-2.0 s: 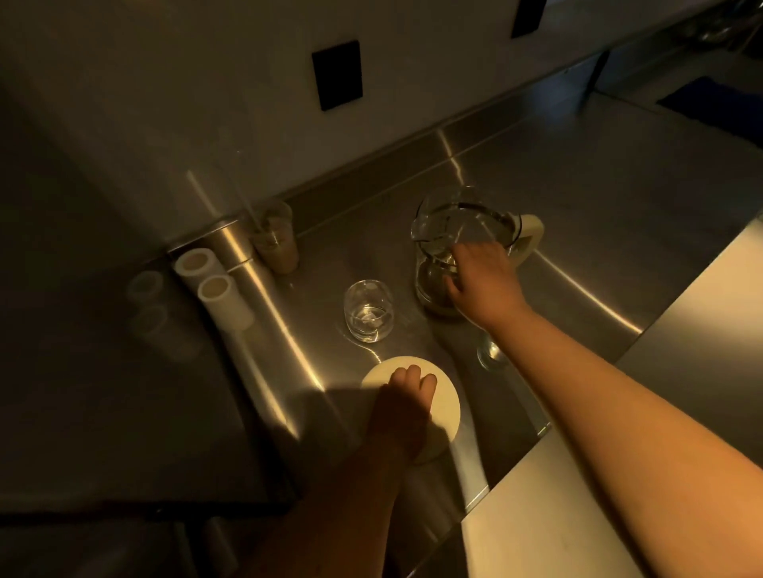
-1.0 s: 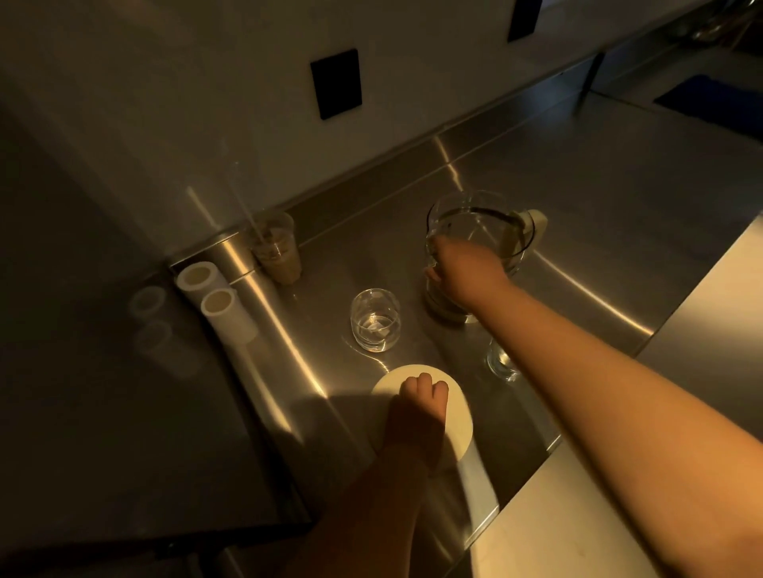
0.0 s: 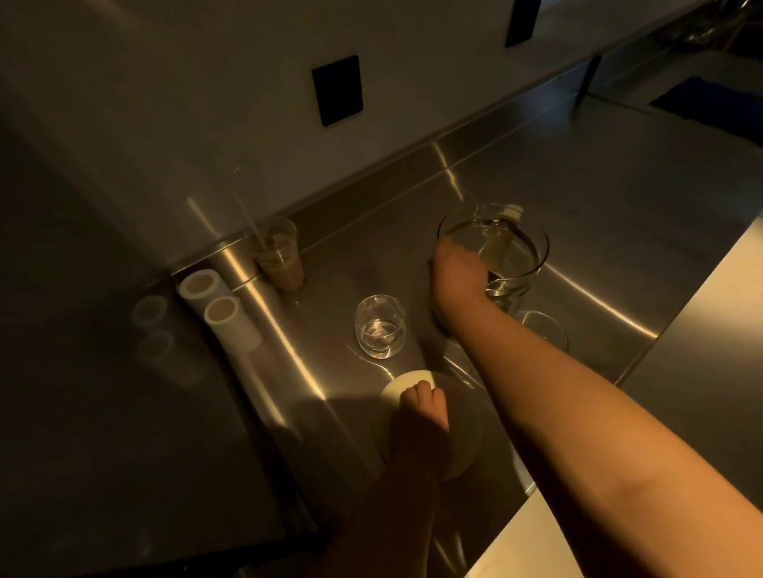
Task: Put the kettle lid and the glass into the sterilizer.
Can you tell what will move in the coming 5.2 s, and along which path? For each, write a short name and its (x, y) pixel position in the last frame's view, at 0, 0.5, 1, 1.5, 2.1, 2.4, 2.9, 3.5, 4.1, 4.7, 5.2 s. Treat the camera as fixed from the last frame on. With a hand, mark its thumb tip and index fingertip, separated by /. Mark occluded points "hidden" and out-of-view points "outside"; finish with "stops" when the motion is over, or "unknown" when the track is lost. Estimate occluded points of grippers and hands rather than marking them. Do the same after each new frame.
round cream kettle lid: (427, 424) (424, 428) (428, 420) (455, 466) outside outside hidden hidden outside outside outside
glass kettle with cream handle and base: (486, 265) (480, 272) (502, 212) (606, 269) hidden hidden hidden hidden hidden outside outside
left hand: (441, 436)/(430, 436) (448, 469)/(438, 450) (434, 418)/(429, 372) (457, 495)/(475, 401) outside unknown
right hand: (441, 262)/(445, 249) (441, 273)/(440, 267) (465, 241)/(457, 225) (537, 293)/(522, 241) unknown

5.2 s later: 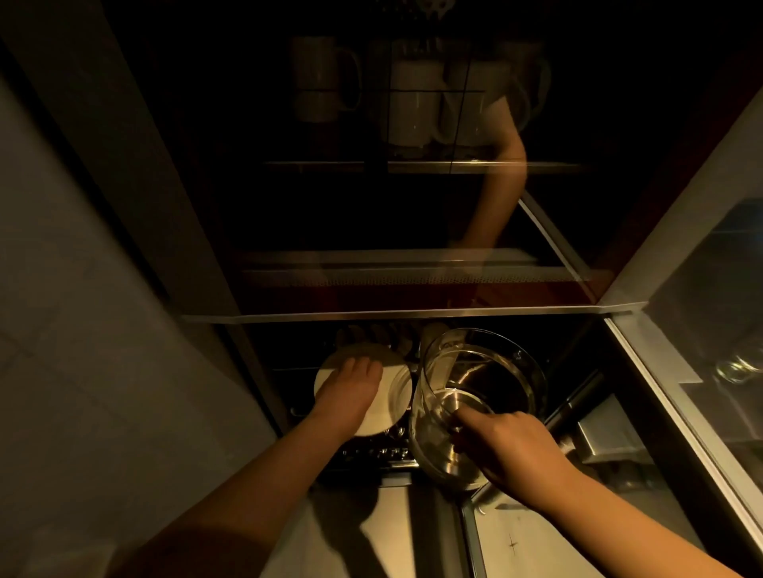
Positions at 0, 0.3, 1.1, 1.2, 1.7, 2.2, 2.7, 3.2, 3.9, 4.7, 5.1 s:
round cream kettle lid: (364, 390) (365, 388) (362, 374) (361, 372) (363, 363) (363, 363) (358, 358) (350, 354) (347, 346) (341, 338) (344, 339)
left hand: (363, 393)/(376, 367) (366, 390)/(376, 363) (377, 351)/(361, 350) (380, 353)/(359, 350) (390, 341)/(363, 338) (382, 389)/(371, 368) (356, 408)/(390, 365) (356, 403)/(376, 364) (358, 416)/(365, 368) (350, 409)/(353, 365) (353, 410)/(356, 365)
right hand: (457, 440)/(438, 408) (467, 458)/(450, 425) (450, 422)/(435, 393) (451, 425)/(436, 396) (454, 420)/(439, 390) (453, 418)/(438, 389) (453, 420)/(438, 393) (450, 421)/(435, 395) (455, 426)/(437, 394) (450, 425)/(434, 396) (448, 423)/(434, 396)

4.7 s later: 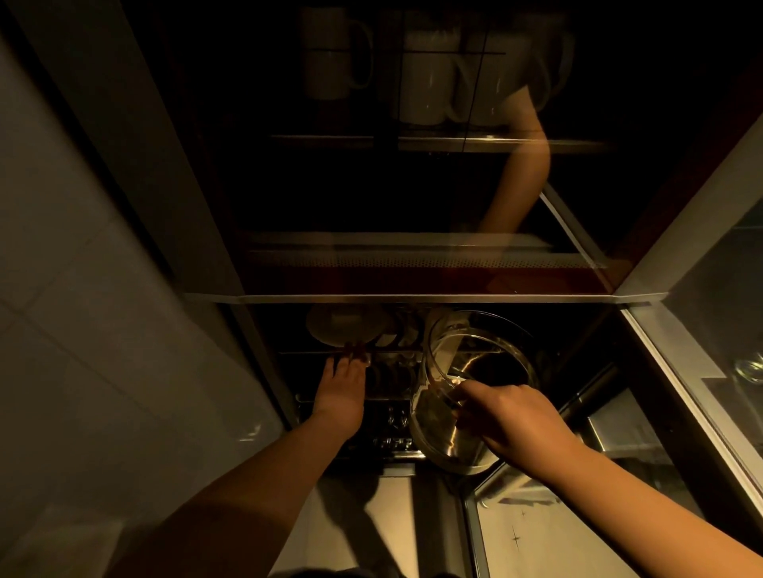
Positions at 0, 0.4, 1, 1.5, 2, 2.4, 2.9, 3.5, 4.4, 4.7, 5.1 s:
glass kettle with cream handle and base: (473, 390) (475, 390) (477, 397) (498, 426) (502, 476) (499, 488) (487, 462) (514, 450) (514, 438) (515, 460) (547, 510)
left hand: (355, 397)/(359, 353) (358, 398)/(362, 353) (440, 404)/(453, 358) (481, 442)/(465, 426) (509, 458)/(481, 451) (515, 451)/(484, 450) (474, 391)/(452, 419) (448, 384)/(412, 400) (467, 373)/(454, 412) (456, 373)/(448, 412) (503, 372)/(479, 387)
right hand: (456, 414)/(441, 384) (455, 413)/(441, 384) (455, 427)/(441, 396) (486, 456)/(475, 436) (523, 470)/(519, 440) (516, 452)/(504, 370) (504, 503)/(520, 379) (549, 523)/(601, 397) outside/(404, 506) outside/(402, 541) outside

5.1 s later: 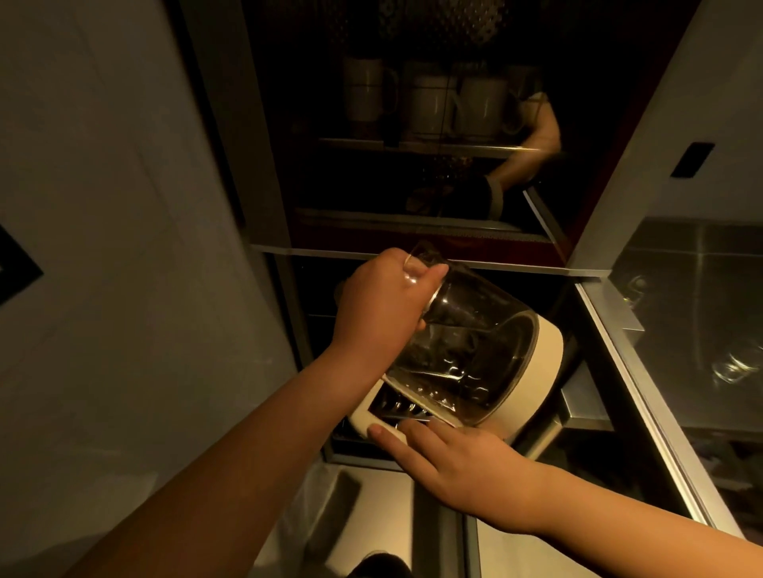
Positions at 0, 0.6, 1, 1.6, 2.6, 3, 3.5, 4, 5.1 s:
glass kettle with cream handle and base: (465, 352) (458, 348) (461, 348) (466, 353) (446, 367) (443, 374) (448, 382) (446, 382) (465, 346)
left hand: (440, 260)/(428, 274) (426, 278)/(429, 247) (408, 332)/(441, 283) (444, 349)/(473, 318) (440, 319)/(452, 292) (449, 334)/(448, 305) (456, 344)/(454, 319) (448, 353)/(446, 326) (460, 351)/(454, 325)
right hand: (427, 455)/(378, 423) (427, 447)/(415, 374) (468, 417)/(461, 316) (469, 388)/(476, 312) (468, 339)/(458, 296) (463, 330)/(467, 304) (450, 348)/(456, 318) (449, 347)/(455, 323) (459, 349)/(448, 319)

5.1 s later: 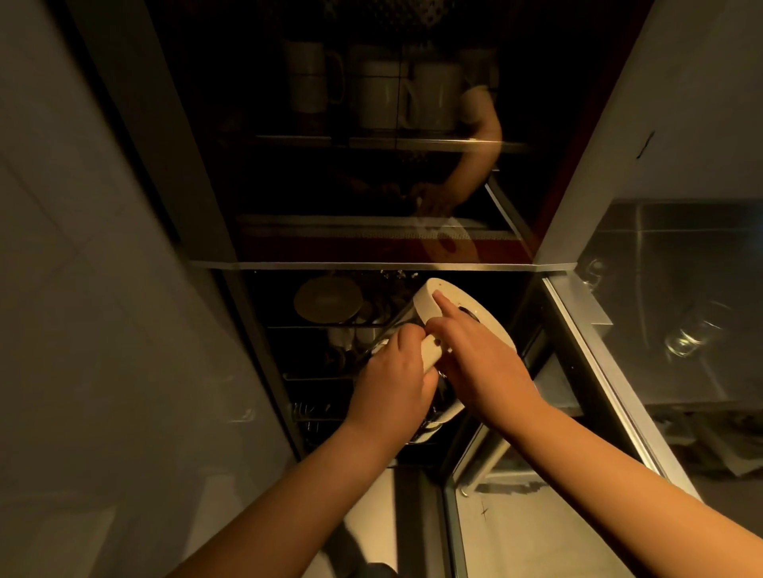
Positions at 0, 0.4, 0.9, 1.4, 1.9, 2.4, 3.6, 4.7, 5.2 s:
glass kettle with cream handle and base: (439, 360) (439, 340) (440, 328) (438, 320) (441, 320) (432, 312) (432, 296) stops
left hand: (434, 365)/(426, 338) (422, 375)/(419, 342) (417, 356)/(416, 326) (414, 360)/(411, 329) (404, 358)/(404, 332) (399, 348)/(392, 324) (425, 315)/(432, 314) (436, 336)/(434, 283) (425, 347)/(437, 290)
right hand: (433, 362)/(420, 332) (433, 363)/(417, 326) (429, 354)/(415, 311) (431, 360)/(410, 317) (428, 355)/(407, 322) (419, 349)/(397, 317) (409, 333)/(414, 301) (428, 303)/(448, 283) (431, 305)/(449, 285)

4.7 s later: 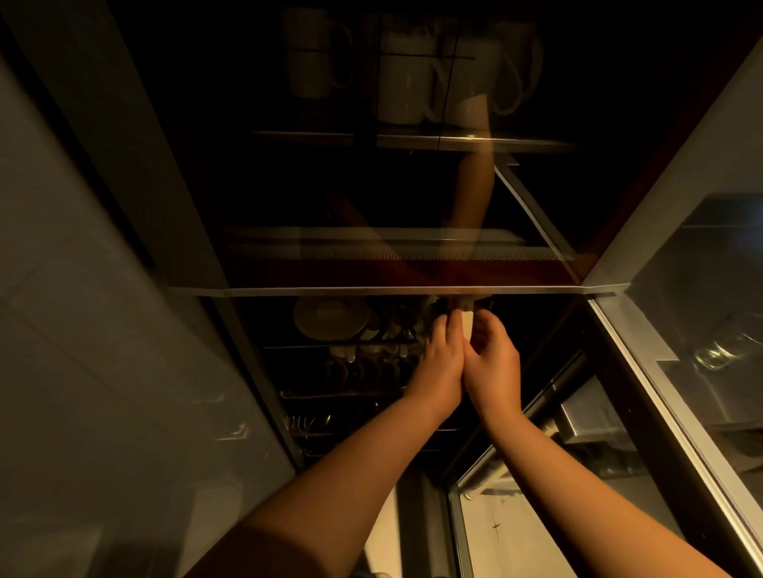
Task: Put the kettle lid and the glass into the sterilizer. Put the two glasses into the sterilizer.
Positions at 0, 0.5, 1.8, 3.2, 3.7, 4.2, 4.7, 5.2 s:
left hand: (459, 365)/(458, 304) (447, 377)/(462, 312) (448, 390)/(466, 330) (441, 379)/(460, 332) (488, 360)/(504, 313) (668, 348)/(670, 316) (694, 317)/(686, 274) (676, 295)/(670, 257)
right hand: (453, 329)/(474, 304) (455, 331)/(474, 305) (439, 366)/(469, 322) (444, 357)/(448, 343) (502, 356)/(502, 306) (663, 374)/(660, 327) (742, 355)/(752, 319) (751, 335)/outside

